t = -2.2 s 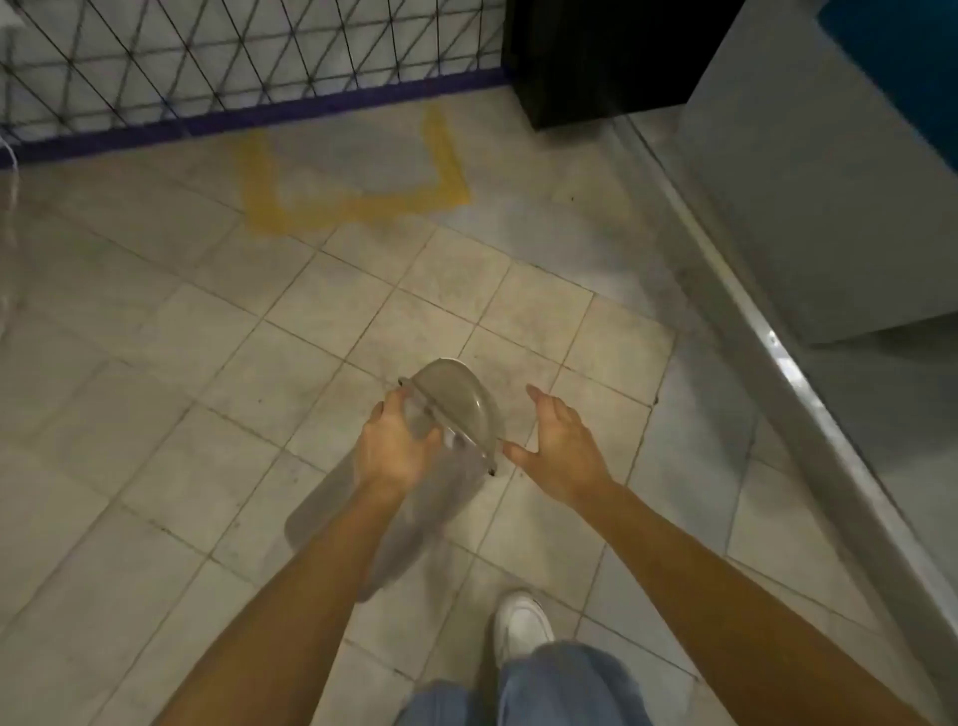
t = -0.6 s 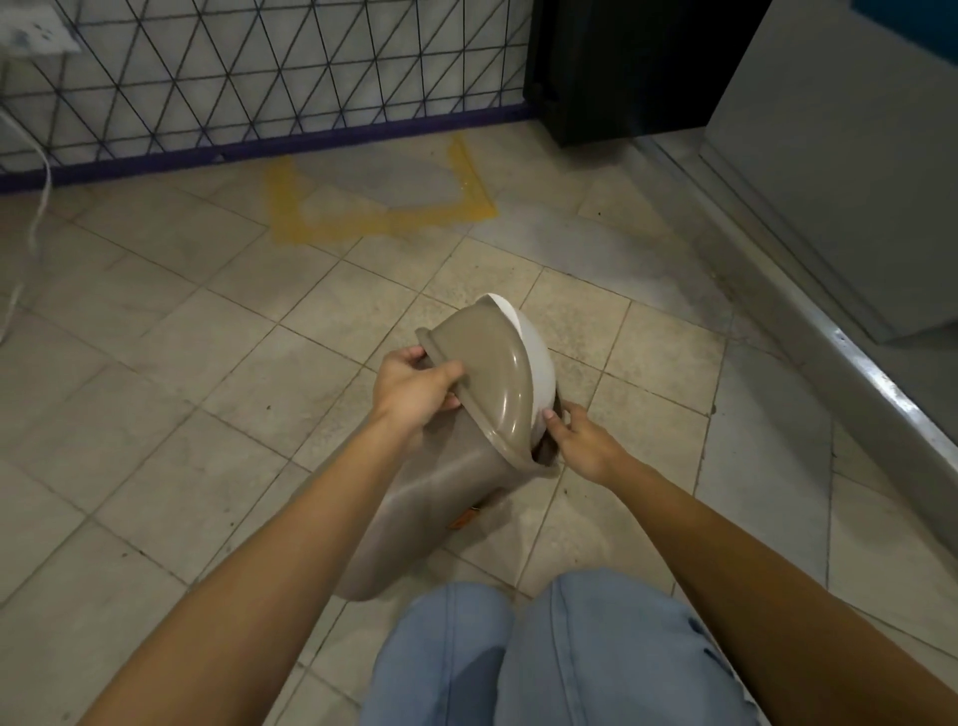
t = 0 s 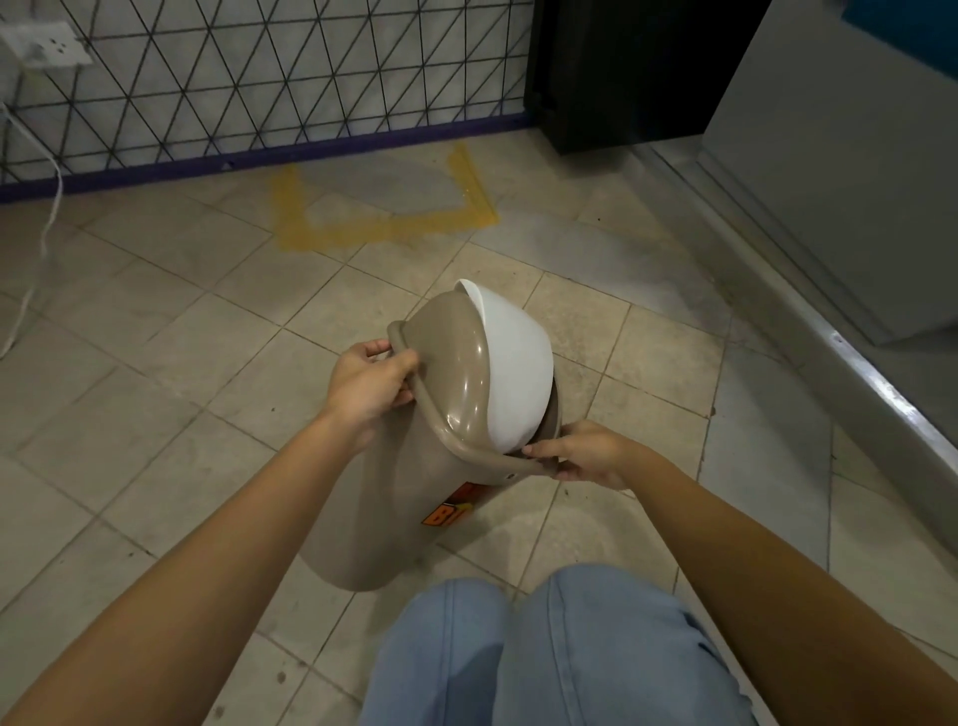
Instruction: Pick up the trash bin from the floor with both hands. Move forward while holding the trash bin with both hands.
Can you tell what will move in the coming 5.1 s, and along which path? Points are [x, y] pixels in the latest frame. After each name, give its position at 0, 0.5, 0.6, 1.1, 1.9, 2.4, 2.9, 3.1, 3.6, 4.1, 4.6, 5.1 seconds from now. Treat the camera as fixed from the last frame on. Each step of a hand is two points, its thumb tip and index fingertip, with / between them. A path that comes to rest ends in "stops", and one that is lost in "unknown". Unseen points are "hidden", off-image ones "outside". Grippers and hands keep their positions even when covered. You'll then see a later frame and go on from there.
beige trash bin with white swing lid: [437, 431] [454, 402] [460, 397] [458, 389] [451, 392] [443, 377] [431, 338] [429, 325] [432, 284] [427, 246] [415, 218] [411, 199]
left hand: [415, 358]/[402, 343] [372, 361]/[380, 342] [373, 368]/[382, 345] [358, 402]/[373, 364] [399, 406]/[353, 343] [417, 458]/[348, 345] [408, 408]/[342, 318] [403, 390]/[340, 308] [407, 345]/[347, 272] [407, 304]/[350, 243] [395, 270]/[340, 213] [395, 251]/[340, 198]
right hand: [521, 454]/[530, 452] [517, 437]/[531, 427] [517, 436]/[535, 421] [498, 448]/[551, 403] [495, 472]/[531, 327] [487, 452]/[524, 309] [474, 405]/[506, 285] [470, 388]/[498, 271] [472, 340]/[497, 234] [468, 299]/[488, 197] [454, 268]/[475, 170] [450, 251]/[471, 155]

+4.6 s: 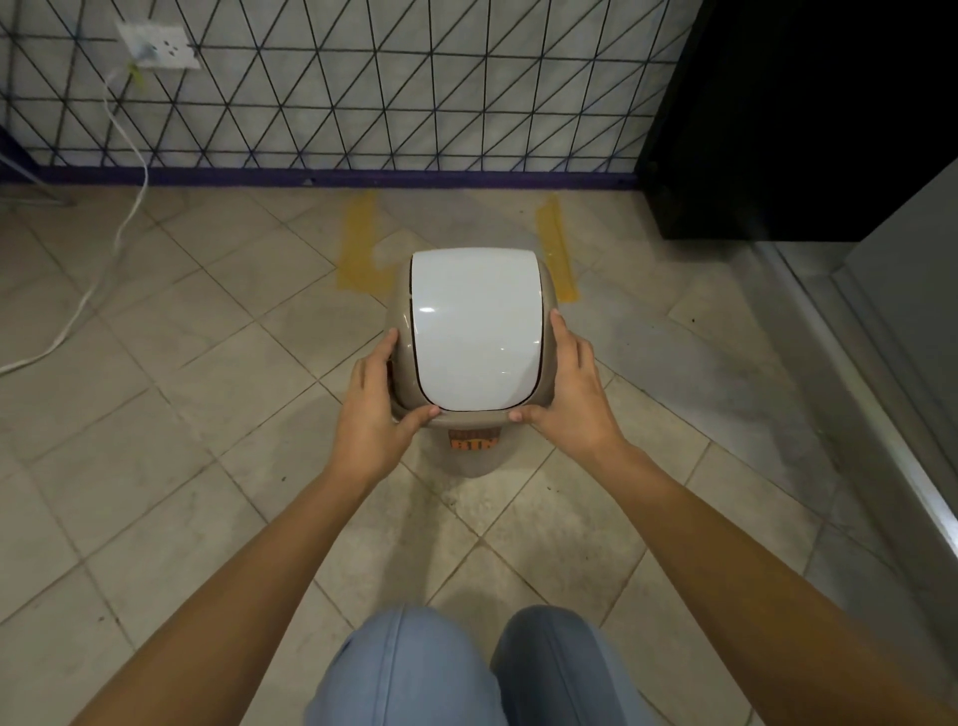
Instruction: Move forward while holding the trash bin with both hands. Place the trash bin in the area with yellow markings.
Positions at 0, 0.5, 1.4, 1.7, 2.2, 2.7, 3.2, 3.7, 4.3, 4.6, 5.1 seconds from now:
beige trash bin with white swing lid: [474, 349] [475, 322] [456, 245] [456, 222] [458, 199] [459, 176] [456, 156] [449, 128] [459, 97] [460, 88] [458, 88]
left hand: [436, 406]/[387, 328] [441, 381]/[393, 306] [423, 295]/[392, 224] [426, 270]/[391, 204] [428, 237]/[391, 200] [428, 214]/[398, 184] [425, 188]/[398, 163] [430, 170]/[393, 129] [440, 134]/[410, 95] [441, 123]/[413, 84] [437, 123]/[409, 83]
right hand: [506, 417]/[560, 307] [507, 392]/[560, 283] [484, 304]/[531, 216] [481, 279]/[530, 213] [482, 247]/[519, 201] [483, 221]/[515, 180] [477, 198]/[508, 163] [466, 182]/[506, 102] [481, 145]/[511, 81] [482, 133]/[511, 73] [477, 131]/[510, 75]

